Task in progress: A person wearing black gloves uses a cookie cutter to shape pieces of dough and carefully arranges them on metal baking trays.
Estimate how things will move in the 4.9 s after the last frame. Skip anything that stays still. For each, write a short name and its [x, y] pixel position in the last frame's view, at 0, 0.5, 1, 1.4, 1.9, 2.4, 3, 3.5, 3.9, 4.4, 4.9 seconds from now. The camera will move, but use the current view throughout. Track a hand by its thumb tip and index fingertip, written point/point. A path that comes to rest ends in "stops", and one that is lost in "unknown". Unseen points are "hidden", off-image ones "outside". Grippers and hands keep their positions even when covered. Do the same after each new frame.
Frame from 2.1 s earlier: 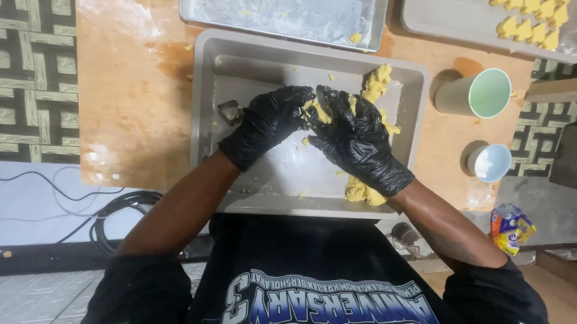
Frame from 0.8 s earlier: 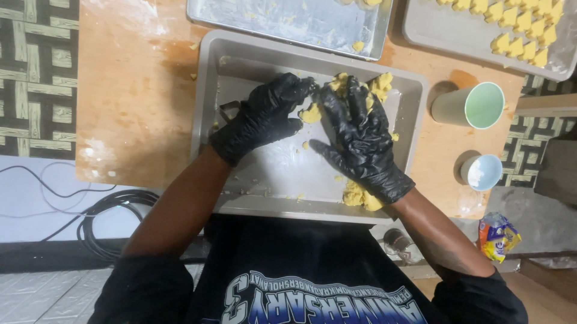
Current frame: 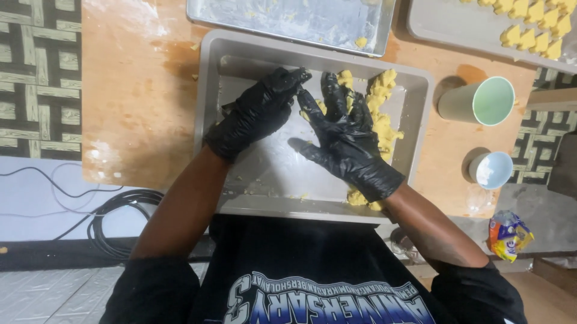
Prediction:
crescent-shaped dough piece: [307, 114] [307, 114] [307, 114] [307, 114] [307, 114] [307, 114] [307, 114] [315, 110] stops
left hand: [288, 100]/[302, 79] [289, 110]/[299, 71] [288, 107]/[300, 73] [291, 103]/[301, 70] [292, 105]/[301, 72] [295, 104]/[302, 70] [298, 103]/[303, 69] [308, 124]/[319, 88] [310, 122]/[312, 101] [305, 127]/[303, 97] [304, 129]/[310, 97]
right hand: [285, 151]/[296, 92] [284, 158]/[288, 100] [289, 153]/[300, 87] [295, 149]/[307, 85] [297, 148]/[309, 86] [292, 150]/[302, 88] [289, 161]/[291, 100] [310, 133]/[327, 78] [312, 134]/[327, 79] [318, 131]/[329, 86] [316, 124]/[325, 94]

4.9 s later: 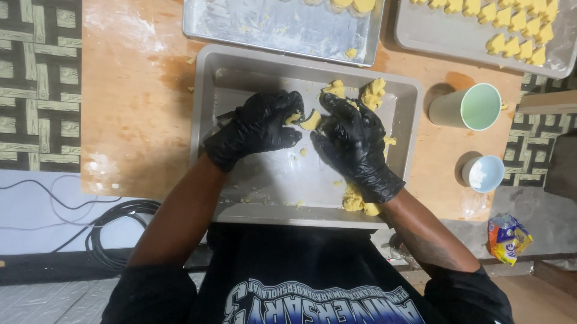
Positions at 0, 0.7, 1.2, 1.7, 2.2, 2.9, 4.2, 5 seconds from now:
metal crescent cookie cutter: [308, 118] [314, 127] [315, 124] [326, 104] [310, 111] [310, 113] [315, 123] [318, 108]
crescent-shaped dough piece: [311, 121] [317, 128] [317, 125] [330, 104] [320, 109] [317, 113] [322, 121] [323, 106]
left hand: [299, 140]/[304, 109] [298, 114]/[283, 112] [303, 114]/[306, 94] [303, 125]/[307, 95] [322, 130]/[323, 95] [322, 132]/[314, 96] [321, 136]/[318, 103] [309, 114]/[306, 92]
right hand: [309, 135]/[317, 107] [314, 129]/[323, 98] [318, 122]/[326, 101] [319, 116]/[324, 99] [329, 103]/[328, 99] [330, 115]/[330, 89] [339, 111]/[325, 103] [325, 109]/[326, 105]

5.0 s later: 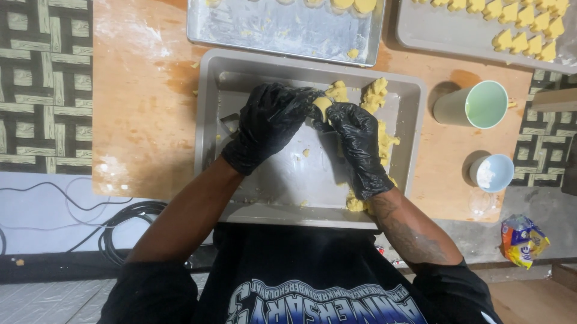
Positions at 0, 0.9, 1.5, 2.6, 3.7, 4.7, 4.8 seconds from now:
metal crescent cookie cutter: [317, 108] [313, 107] [322, 117] stops
crescent-shaped dough piece: [323, 106] [322, 102] [326, 117] [328, 116] [329, 115] [326, 121] [325, 121]
left hand: [309, 114]/[305, 93] [324, 118]/[312, 85] [326, 127]/[326, 98] [323, 133]/[326, 105] [323, 138]/[326, 102] [317, 142]/[328, 106] [318, 145]/[328, 105]
right hand: [324, 109]/[326, 105] [330, 108]/[332, 110] [331, 104]/[328, 101] [331, 112]/[328, 103] [320, 120]/[319, 108] [327, 105]/[321, 101] [327, 107]/[323, 102]

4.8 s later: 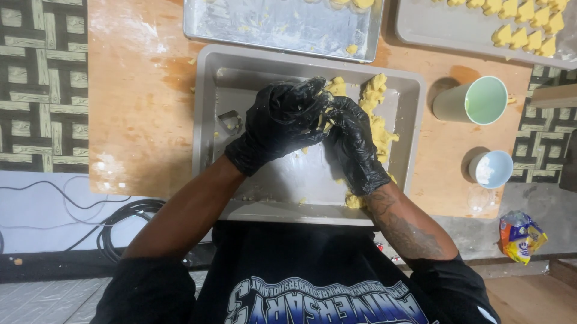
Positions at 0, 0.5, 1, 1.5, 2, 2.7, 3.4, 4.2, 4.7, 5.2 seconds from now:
metal crescent cookie cutter: [322, 117] [321, 118] [318, 118] [309, 114] [311, 114] hidden hidden hidden hidden hidden
crescent-shaped dough piece: [325, 118] [323, 120] [318, 119] [330, 97] [328, 106] [323, 106] [318, 107] [349, 27] [347, 33] [355, 24]
left hand: [317, 142]/[327, 102] [321, 146]/[326, 104] [324, 149]/[328, 100] [317, 128]/[317, 87] [313, 98]/[316, 78] [326, 106]/[328, 82] [324, 122]/[326, 89] [308, 126]/[309, 111] [310, 127]/[312, 110] [314, 127]/[314, 104]
right hand: [326, 104]/[322, 99] [330, 109]/[325, 104] [326, 103]/[324, 100] [348, 92]/[338, 85] [330, 98]/[328, 92] [326, 98]/[331, 74] [315, 106]/[329, 73] [356, 36]/[347, 14] [340, 63]/[344, 41] [341, 65]/[350, 34]

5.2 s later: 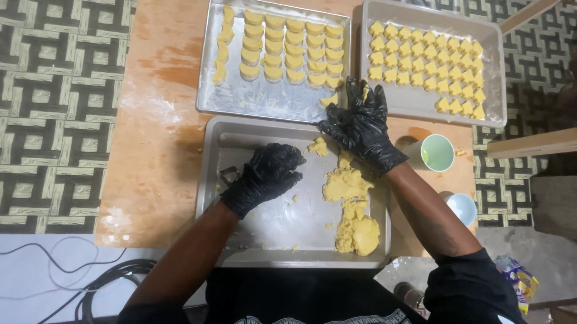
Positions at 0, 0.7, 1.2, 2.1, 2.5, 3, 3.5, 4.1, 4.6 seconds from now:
right hand: [321, 129]/[326, 107] [312, 121]/[321, 98] [312, 145]/[319, 102] [339, 144]/[354, 109] [328, 132]/[336, 99] [326, 116]/[352, 76] [344, 114]/[346, 107] [324, 113]/[330, 112] [322, 155]/[319, 144]

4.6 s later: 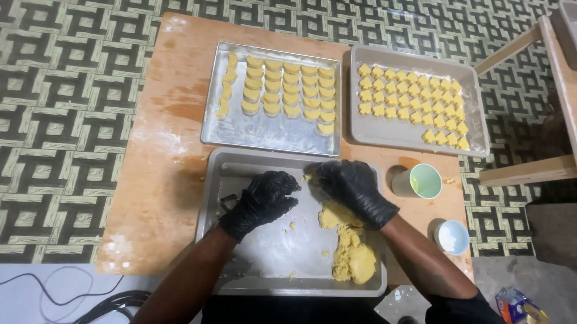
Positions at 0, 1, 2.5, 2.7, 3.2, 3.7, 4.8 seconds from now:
ragged yellow dough scrap: [309, 176] [349, 179] hidden [306, 198] hidden hidden [338, 205]
left hand: [296, 202]/[297, 186] [292, 190]/[291, 183] [270, 162]/[271, 155] [274, 159]/[278, 158] [268, 160]/[265, 148] [276, 164]/[271, 154] [298, 207]/[294, 182]
right hand: [316, 184]/[313, 174] [355, 194]/[353, 166] [311, 198]/[312, 190] [305, 205]/[301, 194] [276, 212]/[275, 171] [263, 201]/[272, 178] [340, 173]/[330, 191]

